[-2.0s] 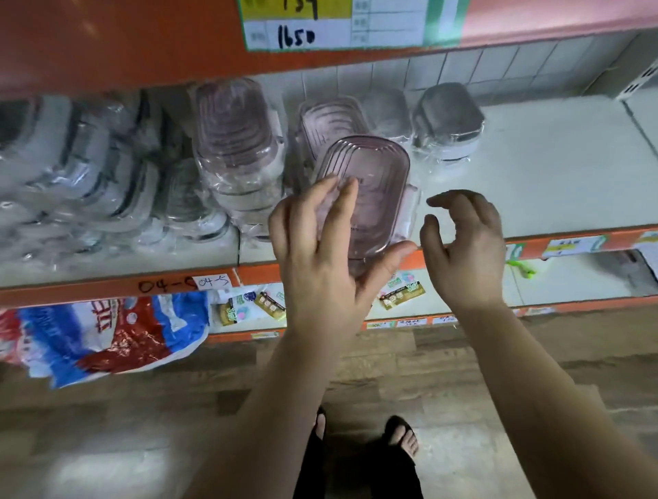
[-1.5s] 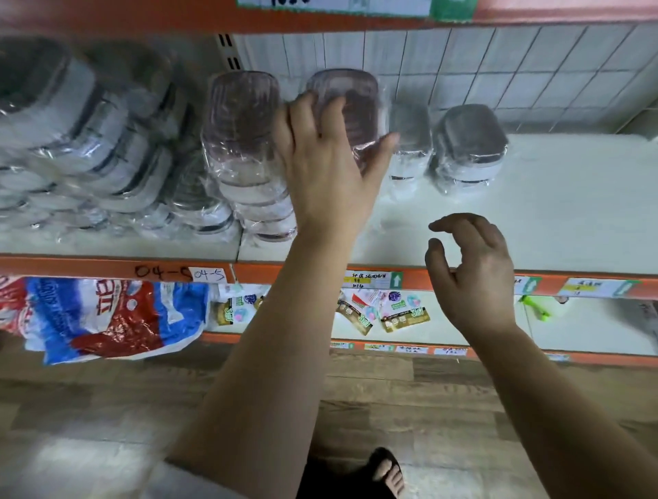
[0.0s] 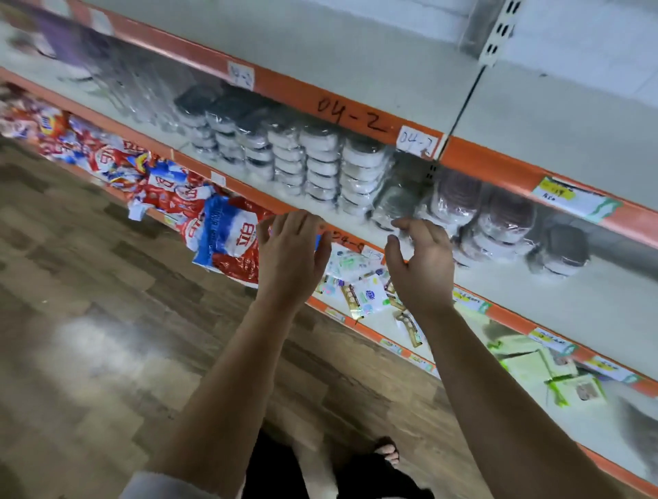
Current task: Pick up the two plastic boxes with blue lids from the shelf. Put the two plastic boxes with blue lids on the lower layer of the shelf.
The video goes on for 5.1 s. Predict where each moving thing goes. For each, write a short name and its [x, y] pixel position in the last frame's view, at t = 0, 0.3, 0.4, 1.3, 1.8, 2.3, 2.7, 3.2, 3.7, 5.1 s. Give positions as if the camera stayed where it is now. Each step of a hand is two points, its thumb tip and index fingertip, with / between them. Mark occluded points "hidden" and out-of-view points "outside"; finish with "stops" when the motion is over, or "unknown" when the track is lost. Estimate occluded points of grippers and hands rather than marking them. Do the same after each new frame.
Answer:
plastic box with blue lid: [195, 102] [195, 102] [195, 102] [195, 102] [195, 102] [196, 99] [182, 93] [124, 92] [58, 30] outside
plastic box with blue lid: [224, 112] [224, 112] [224, 112] [224, 112] [224, 112] [220, 105] [219, 104] [161, 103] [83, 41] outside
left hand: [324, 228]/[317, 227] [181, 188]/[182, 178] [148, 178]/[152, 170] [135, 116]/[142, 117] [171, 111]/[176, 98] [198, 116]/[195, 106] [182, 108]/[177, 101] [125, 111]/[116, 98] [49, 49]/[43, 34] outside
right hand: [395, 237]/[393, 227] [274, 201]/[278, 188] [244, 189]/[251, 179] [167, 122]/[180, 123] [195, 110]/[209, 106] [211, 110]/[225, 106] [210, 111]/[223, 107] [151, 114]/[167, 111] [83, 67]/[108, 63] outside

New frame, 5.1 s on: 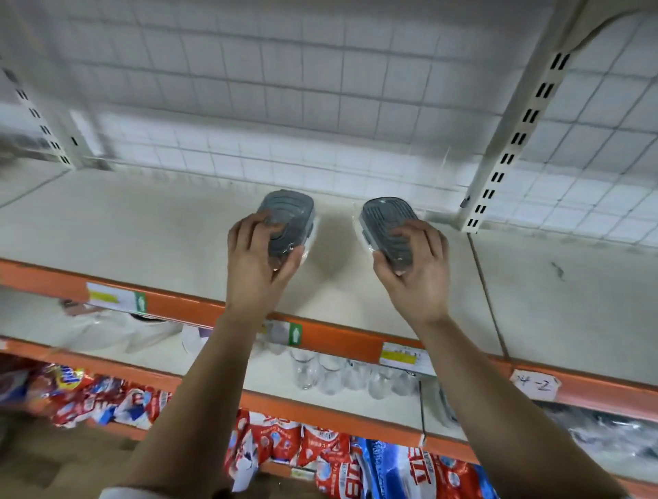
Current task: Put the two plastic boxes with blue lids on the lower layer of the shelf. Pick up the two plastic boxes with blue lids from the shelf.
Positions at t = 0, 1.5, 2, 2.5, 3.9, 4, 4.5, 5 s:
plastic box with blue lid: [286, 223] [135, 173] [120, 175] stops
plastic box with blue lid: [389, 229] [180, 197] [164, 191] [97, 149] [106, 156] stops
left hand: [299, 245]/[280, 231] [113, 174]/[115, 164] [83, 172]/[89, 162] [33, 180]/[40, 189] [268, 296]/[272, 292] [316, 347]/[317, 338] [475, 469]/[465, 449] [507, 444]/[491, 420]
right hand: [381, 251]/[393, 235] [162, 209]/[187, 201] [152, 201]/[175, 191] [92, 164]/[110, 150] [332, 294]/[349, 279] [383, 344]/[396, 324] [551, 462]/[551, 442] [555, 455]/[553, 439]

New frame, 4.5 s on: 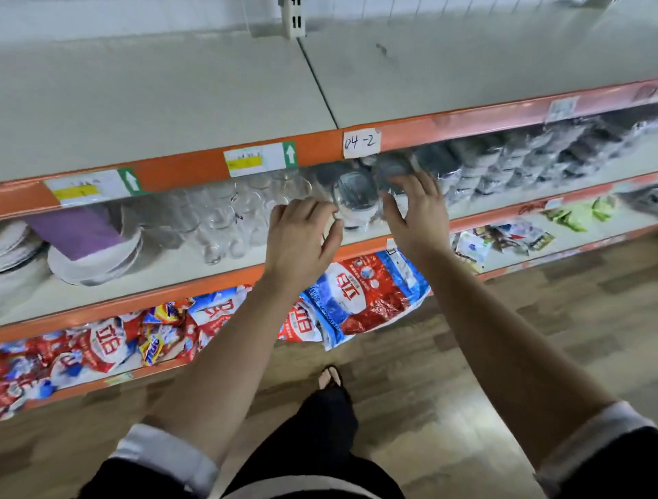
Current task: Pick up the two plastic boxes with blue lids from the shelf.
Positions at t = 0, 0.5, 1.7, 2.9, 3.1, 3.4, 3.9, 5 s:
plastic box with blue lid: [356, 192] [356, 192] [359, 194] [277, 246] [156, 276] outside outside outside
plastic box with blue lid: [393, 171] [393, 171] [394, 177] [358, 203] [277, 200] [156, 186] outside outside
left hand: [335, 219]/[330, 215] [376, 214]/[365, 206] [375, 205]/[356, 199] [309, 260]/[276, 255] [202, 294]/[165, 284] [11, 301]/outside outside outside
right hand: [389, 194]/[392, 185] [410, 207]/[410, 200] [379, 192]/[388, 174] [354, 235]/[359, 208] [275, 240]/[284, 207] [152, 220]/[164, 176] outside outside

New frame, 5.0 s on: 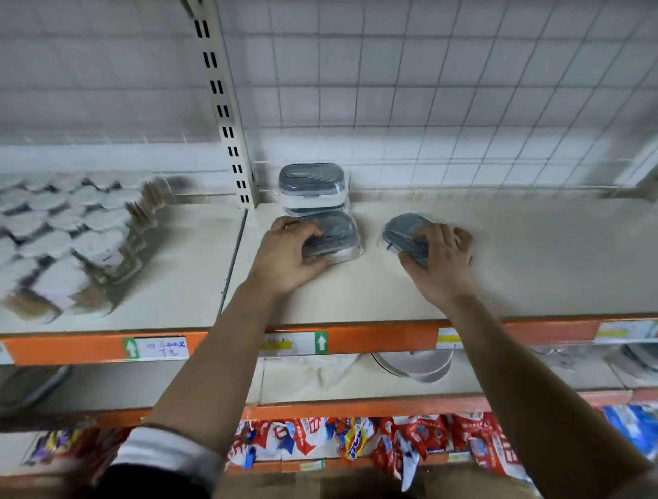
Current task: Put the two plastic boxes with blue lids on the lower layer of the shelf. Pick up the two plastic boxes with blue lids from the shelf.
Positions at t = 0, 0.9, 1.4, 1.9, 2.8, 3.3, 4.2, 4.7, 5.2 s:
plastic box with blue lid: [328, 236] [315, 248] stops
plastic box with blue lid: [410, 238] [355, 209] [310, 213] [311, 215] hidden hidden hidden hidden hidden
left hand: [325, 259]/[318, 238] [276, 253]/[271, 254] [275, 257]/[265, 266] [279, 253]/[272, 266] outside outside outside outside outside
right hand: [402, 253]/[417, 235] [361, 223]/[375, 206] [318, 220]/[320, 208] [331, 227]/[334, 208] outside outside outside outside outside

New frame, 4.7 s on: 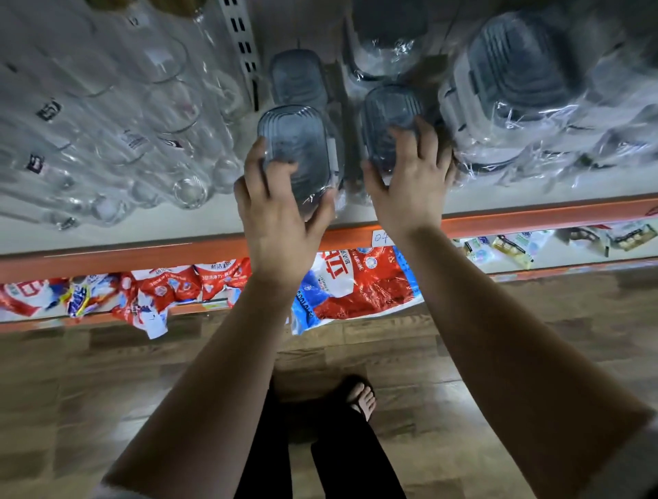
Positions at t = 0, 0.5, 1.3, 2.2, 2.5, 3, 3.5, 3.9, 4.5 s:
plastic box with blue lid: [298, 154] [265, 199] hidden hidden hidden hidden hidden hidden hidden
plastic box with blue lid: [394, 129] [389, 162] hidden hidden hidden hidden hidden hidden hidden
left hand: [326, 186]/[290, 175] [308, 234]/[261, 215] unknown
right hand: [370, 159]/[393, 127] [368, 200]/[383, 173] unknown

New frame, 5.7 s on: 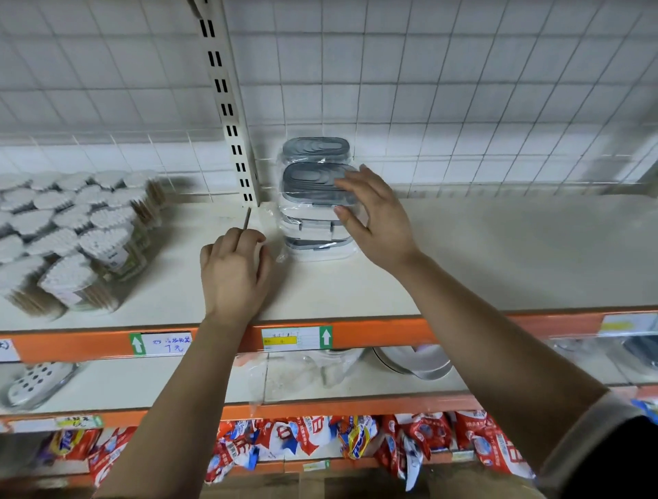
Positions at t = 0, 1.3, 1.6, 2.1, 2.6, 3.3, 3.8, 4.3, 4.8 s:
plastic box with blue lid: hidden [646, 345] [646, 345] [646, 345] [647, 344] outside outside outside outside
left hand: [260, 250]/[258, 247] outside outside outside outside/[645, 350] outside outside outside outside
right hand: [340, 204]/[338, 183] outside outside outside outside outside outside outside outside

